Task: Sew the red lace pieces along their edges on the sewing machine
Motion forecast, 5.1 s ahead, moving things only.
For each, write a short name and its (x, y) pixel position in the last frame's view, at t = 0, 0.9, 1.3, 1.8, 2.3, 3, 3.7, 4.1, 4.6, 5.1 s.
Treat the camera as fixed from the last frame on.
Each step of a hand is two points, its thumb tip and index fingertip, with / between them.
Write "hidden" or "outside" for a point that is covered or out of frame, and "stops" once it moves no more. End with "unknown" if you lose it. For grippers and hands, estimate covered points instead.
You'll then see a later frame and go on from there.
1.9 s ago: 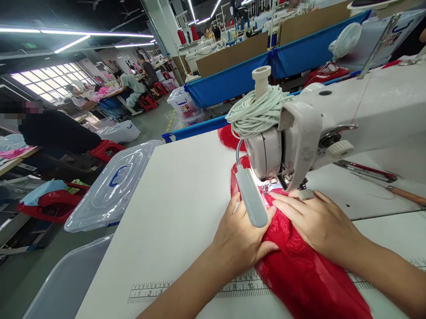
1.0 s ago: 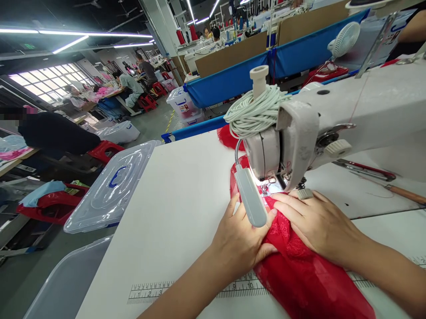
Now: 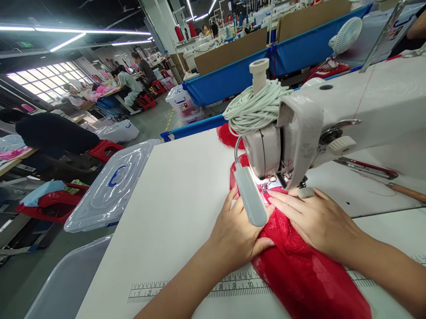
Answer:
left hand: (283, 244)/(272, 207) (279, 241)/(271, 205) (279, 244)/(272, 204) (280, 240)/(272, 202) (280, 238)/(272, 202) (282, 241)/(272, 202) (287, 256)/(270, 204) (296, 274)/(275, 212) (293, 272)/(271, 212) (292, 266)/(271, 212)
right hand: (293, 210)/(271, 198) (291, 210)/(274, 200) (290, 213)/(275, 208) (289, 210)/(272, 202) (292, 209)/(273, 201) (289, 208)/(271, 197) (289, 206)/(270, 194) (297, 216)/(279, 218) (299, 215)/(282, 219) (299, 209)/(291, 221)

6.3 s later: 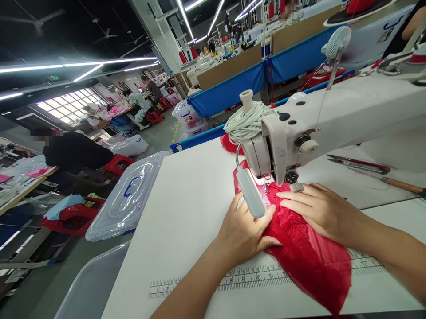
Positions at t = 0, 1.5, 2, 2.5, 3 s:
left hand: (288, 249)/(274, 206) (294, 257)/(277, 212) (296, 266)/(279, 213) (293, 252)/(277, 206) (297, 257)/(277, 207)
right hand: (304, 204)/(281, 207) (306, 219)/(305, 233) (306, 216)/(307, 230) (304, 212)/(303, 223) (305, 209)/(302, 221)

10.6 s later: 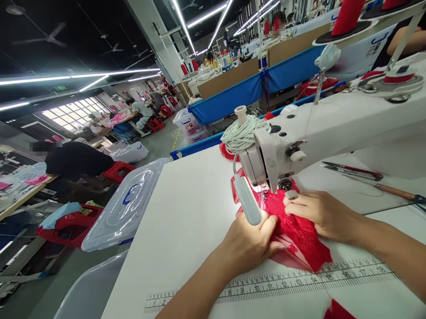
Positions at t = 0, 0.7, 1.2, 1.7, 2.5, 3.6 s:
red lace piece: (286, 224) (286, 221) (283, 217) (281, 216) stops
left hand: (292, 250)/(273, 220) (301, 265)/(277, 220) (292, 255)/(273, 213) (284, 234)/(272, 214) (299, 262)/(273, 213) (267, 233)/(269, 246)
right hand: (296, 211)/(297, 223) (299, 204)/(301, 220) (302, 203)/(290, 214) (311, 212)/(297, 218) (302, 202)/(302, 216) (305, 216)/(297, 225)

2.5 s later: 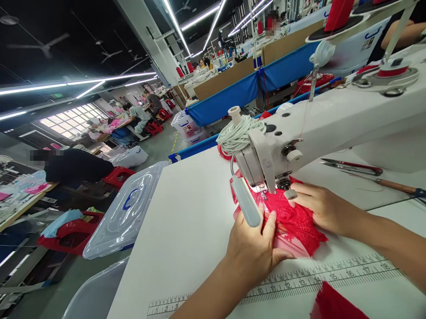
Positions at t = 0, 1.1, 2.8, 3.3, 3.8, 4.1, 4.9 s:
red lace piece: (281, 213) (281, 213) (275, 202) (280, 202) (282, 198) (282, 204) (282, 213)
left hand: (301, 262)/(273, 213) (269, 234)/(271, 246) (266, 214)/(267, 218) (267, 207)/(268, 214) unknown
right hand: (302, 200)/(303, 215) (306, 214)/(298, 224) (298, 200)/(301, 211) (299, 198)/(295, 200) (321, 188)/(307, 189) (319, 188)/(307, 192) (321, 210)/(306, 218)

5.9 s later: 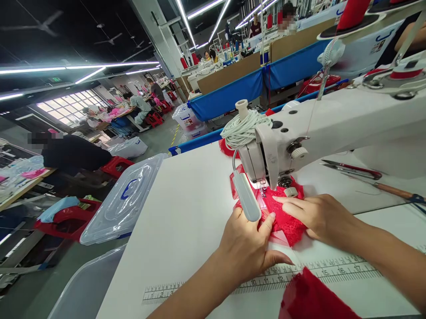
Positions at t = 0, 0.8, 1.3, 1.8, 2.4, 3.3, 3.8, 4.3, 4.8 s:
red lace piece: (276, 210) (275, 208) (275, 206) (275, 205) (274, 202) (271, 196) (272, 196) (270, 196) (270, 199)
left hand: (300, 265)/(272, 216) (294, 256)/(270, 210) (297, 255)/(271, 210) (301, 262)/(271, 212) (297, 251)/(268, 206) unknown
right hand: (311, 218)/(284, 212) (312, 215)/(297, 216) (310, 212)/(292, 217) (311, 210)/(301, 216) (310, 207)/(299, 212) (283, 202)/(300, 219) (308, 198)/(291, 198) (281, 208)/(286, 218) (297, 209)/(281, 207)

